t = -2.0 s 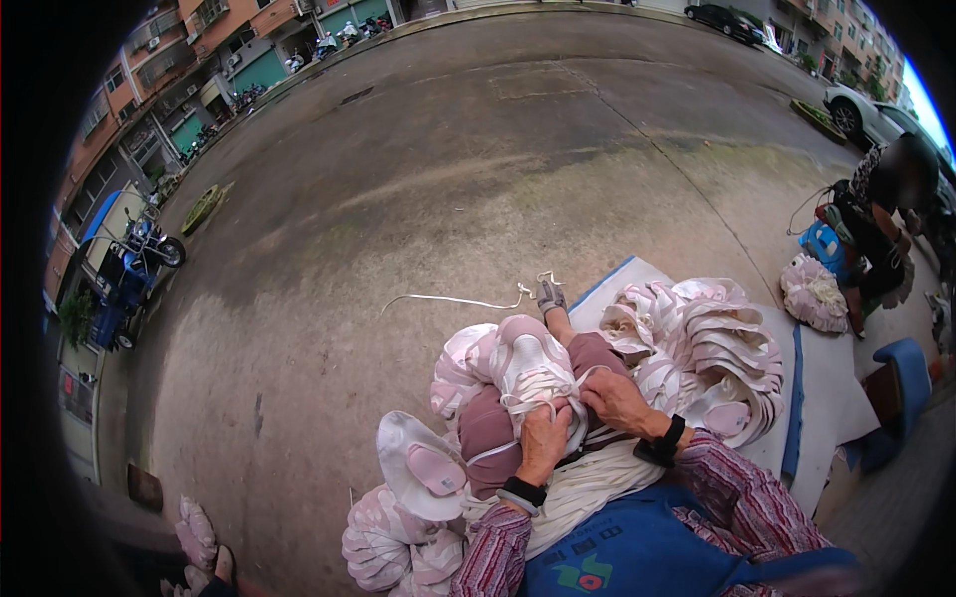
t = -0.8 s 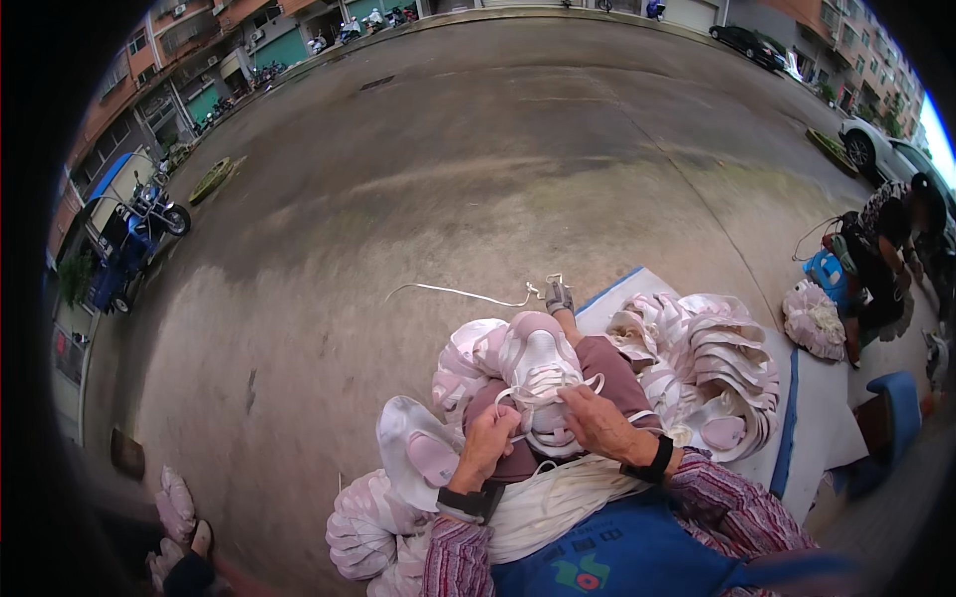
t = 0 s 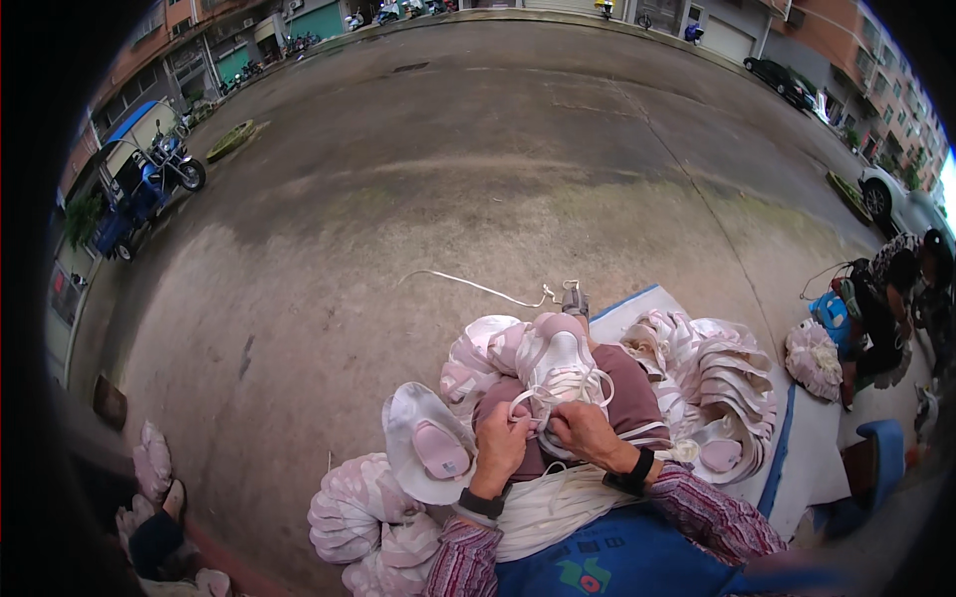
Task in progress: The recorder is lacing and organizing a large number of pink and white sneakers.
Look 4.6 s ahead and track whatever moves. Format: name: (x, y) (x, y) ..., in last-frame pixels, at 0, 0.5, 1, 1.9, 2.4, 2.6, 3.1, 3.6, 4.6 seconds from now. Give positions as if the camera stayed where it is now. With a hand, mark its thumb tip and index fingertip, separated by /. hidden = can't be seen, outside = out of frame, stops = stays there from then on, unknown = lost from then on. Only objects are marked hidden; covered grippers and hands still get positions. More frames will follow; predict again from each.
white shoelace: (566, 387) (563, 386) (564, 385) (563, 385) (557, 393) (568, 390) (564, 396) (564, 396) (538, 409)
left hand: (526, 415)/(525, 416) (529, 413)/(521, 409) (529, 406)/(523, 401) (536, 407)/(527, 400) (533, 420)/(518, 400) (559, 459)/(552, 450) (572, 478)/(569, 471) (570, 480)/(563, 467) (586, 452)/(573, 451)
right hand: (554, 420)/(557, 422) (553, 420)/(553, 421) (551, 421)/(550, 418) (552, 419)/(550, 414) (571, 418)/(577, 420) (622, 378)/(627, 377) (621, 399)/(623, 386) (576, 373)/(587, 359) (603, 363)/(598, 373)

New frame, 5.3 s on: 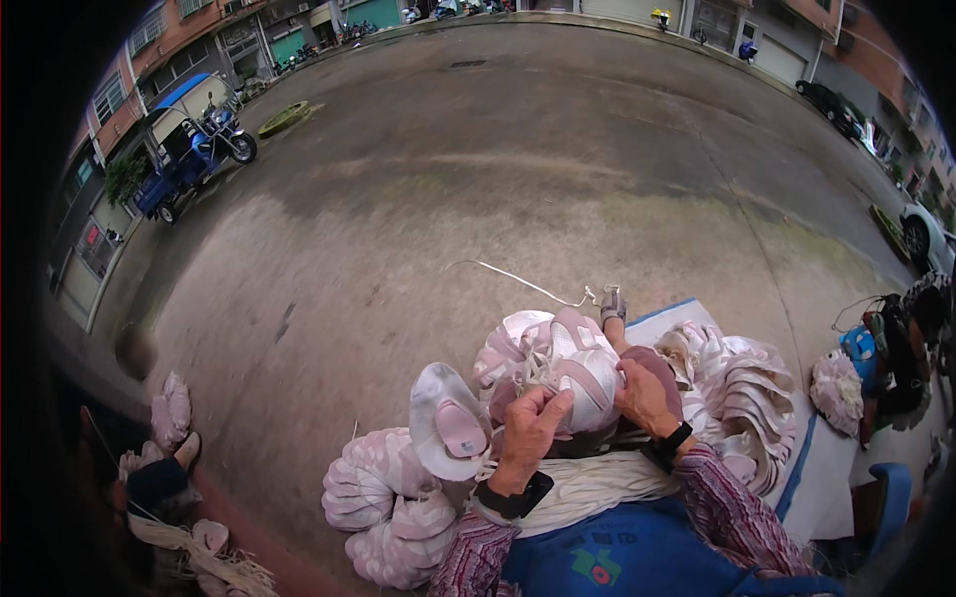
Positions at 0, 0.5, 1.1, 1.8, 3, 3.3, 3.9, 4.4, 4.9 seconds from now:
pink and white sneaker upper: (577, 376) (555, 378) (504, 395) (492, 368) (480, 358) (480, 358) (485, 396) (498, 375) (472, 409)
stack of pink and white sneaker uppers: (518, 343) (589, 356) (583, 366) (585, 370) (588, 374) (587, 367) (593, 367) stops
left hand: (559, 388)/(567, 404) (534, 371)/(542, 377) (439, 389)/(449, 392) (554, 361)/(557, 337) (604, 308)/(610, 302) (516, 303)/(508, 285) (439, 426)/(449, 409) (521, 449)/(507, 436) (467, 460)/(452, 451)
right hand: (610, 383)/(622, 368) (619, 382)/(623, 372) (601, 373)/(610, 361) (585, 406)/(594, 389) (557, 444)/(562, 418) (589, 416)/(599, 387) (602, 388)/(613, 362) (593, 415)/(601, 371) (593, 423)/(587, 390)

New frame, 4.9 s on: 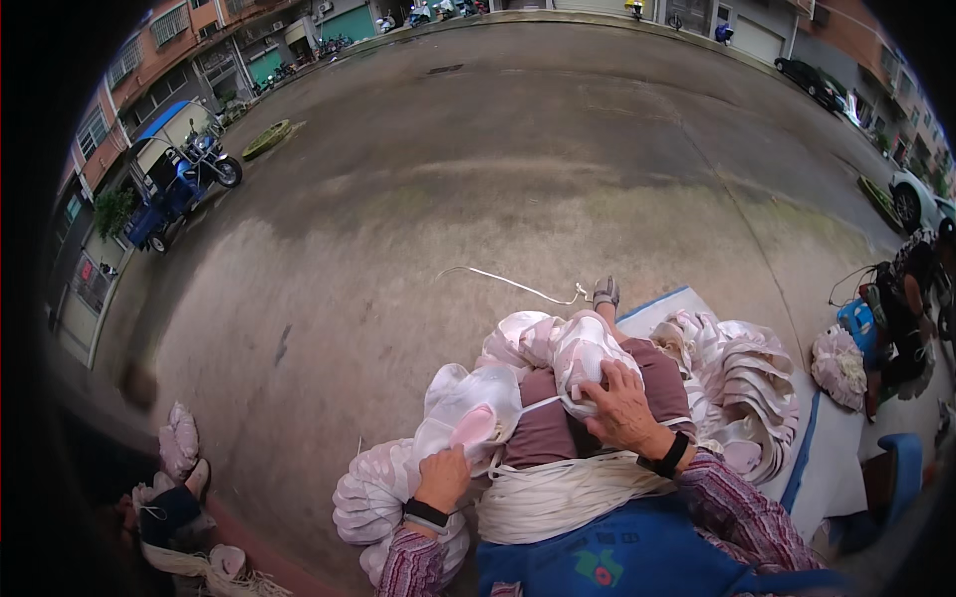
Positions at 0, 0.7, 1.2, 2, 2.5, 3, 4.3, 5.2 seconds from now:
pink and white sneaker upper: (471, 416) (479, 425) (455, 405) (460, 414) (472, 409) (463, 427) (495, 395) (495, 395)
stack of pink and white sneaker uppers: (589, 361) (592, 363) (589, 362) (593, 363) (599, 362) (599, 379) (587, 385) (588, 379)
left hand: (471, 466)/(456, 458) (491, 386)/(481, 379) (401, 364)/(392, 363) (505, 449)/(494, 451) (511, 464)/(503, 468) (486, 492)/(473, 494) (567, 404)/(553, 384) (571, 414)/(567, 382)
right hand: (592, 420)/(583, 389) (588, 432)/(583, 392) (591, 431)/(584, 393) (555, 414)/(550, 392) (579, 432)/(572, 422) (572, 448)/(568, 440) (597, 420)/(622, 385) (601, 408)/(615, 374)

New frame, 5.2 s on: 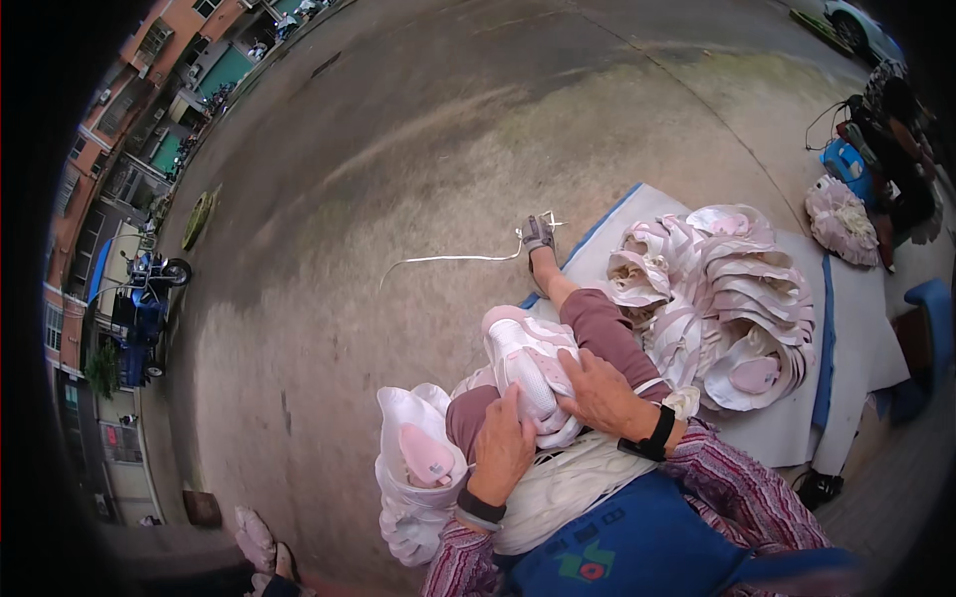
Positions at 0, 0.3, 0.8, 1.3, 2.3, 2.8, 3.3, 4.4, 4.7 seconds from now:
stack of pink and white sneaker uppers: (532, 373) (531, 370) (532, 371) (535, 367) (544, 370) (540, 363) (548, 373) (554, 380) (554, 380)
left hand: (526, 419)/(509, 385) (541, 428)/(511, 383) (526, 425)/(502, 399) (526, 412)/(514, 390) (541, 429)/(527, 418) (553, 432)/(542, 393) (554, 454)/(557, 410) (674, 463)/(685, 423) (647, 427)/(653, 391)
right hand: (558, 399)/(563, 355) (559, 395)/(557, 348) (559, 382)/(568, 354) (580, 365)/(570, 340) (596, 404)/(566, 386) (582, 391)/(581, 373) (642, 385)/(637, 377) (696, 407)/(694, 404) (693, 394)/(692, 381)

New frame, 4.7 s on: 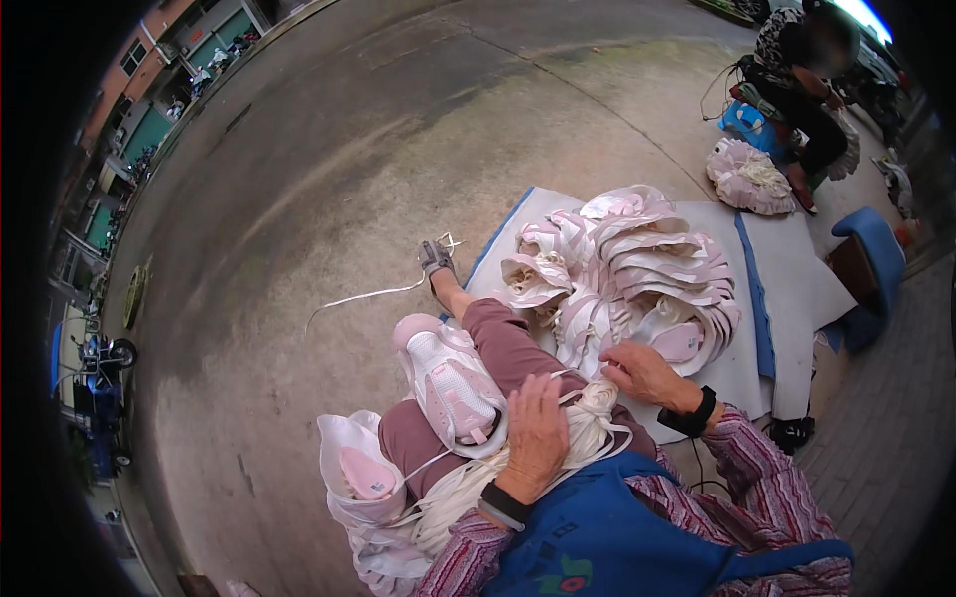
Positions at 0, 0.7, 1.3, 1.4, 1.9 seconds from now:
bundle of white shoelaces: (485, 481) (490, 476) (502, 469) (499, 473) (527, 427)
white shoelace: hidden (631, 378) (752, 307) (769, 308) (766, 312)
left hand: (564, 416)/(557, 380) (597, 434)/(578, 393) (600, 433)/(593, 396) (602, 433)/(588, 394) (560, 392)/(546, 377)
right hand: (606, 375)/(604, 362) (628, 317)/(627, 327) (847, 208)/(843, 213) (876, 212)/(873, 214) (915, 238)/(911, 238)

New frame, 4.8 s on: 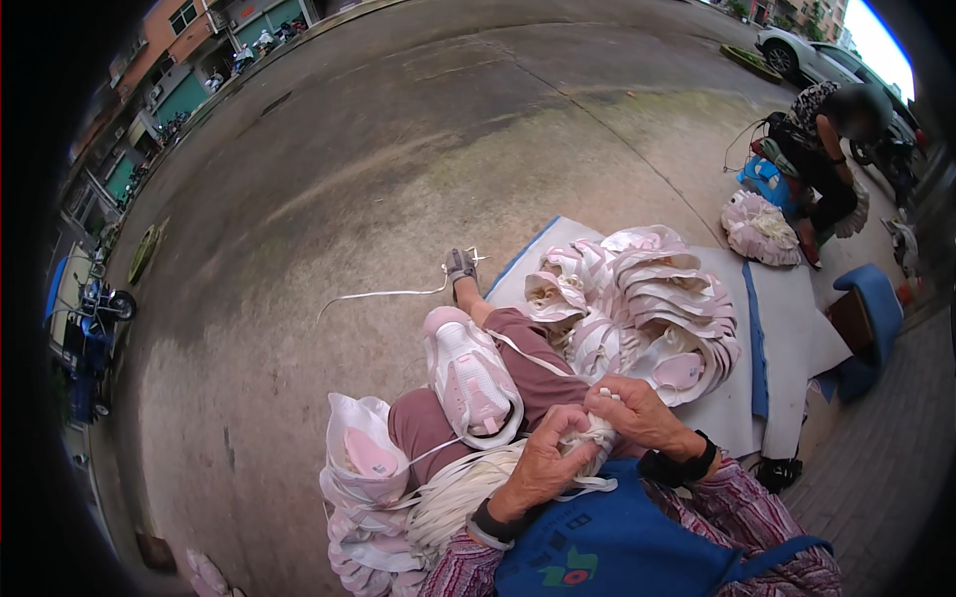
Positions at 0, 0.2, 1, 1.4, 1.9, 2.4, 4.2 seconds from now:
white shoelace: (532, 357) (532, 357) (532, 357) (542, 360) (597, 378) (442, 398) (492, 445)
left hand: (593, 448)/(586, 428) (594, 449)/(591, 433) (577, 422)/(576, 403) (598, 440)/(591, 400) (569, 418)/(568, 397) (328, 431)/(332, 414) (472, 502)/(464, 501)
right hand: (593, 400)/(588, 407) (594, 387)/(586, 397) (610, 373)/(600, 386) (605, 381)/(612, 380) (625, 327)/(604, 334) (537, 428)/(514, 421) (539, 383)/(537, 381)

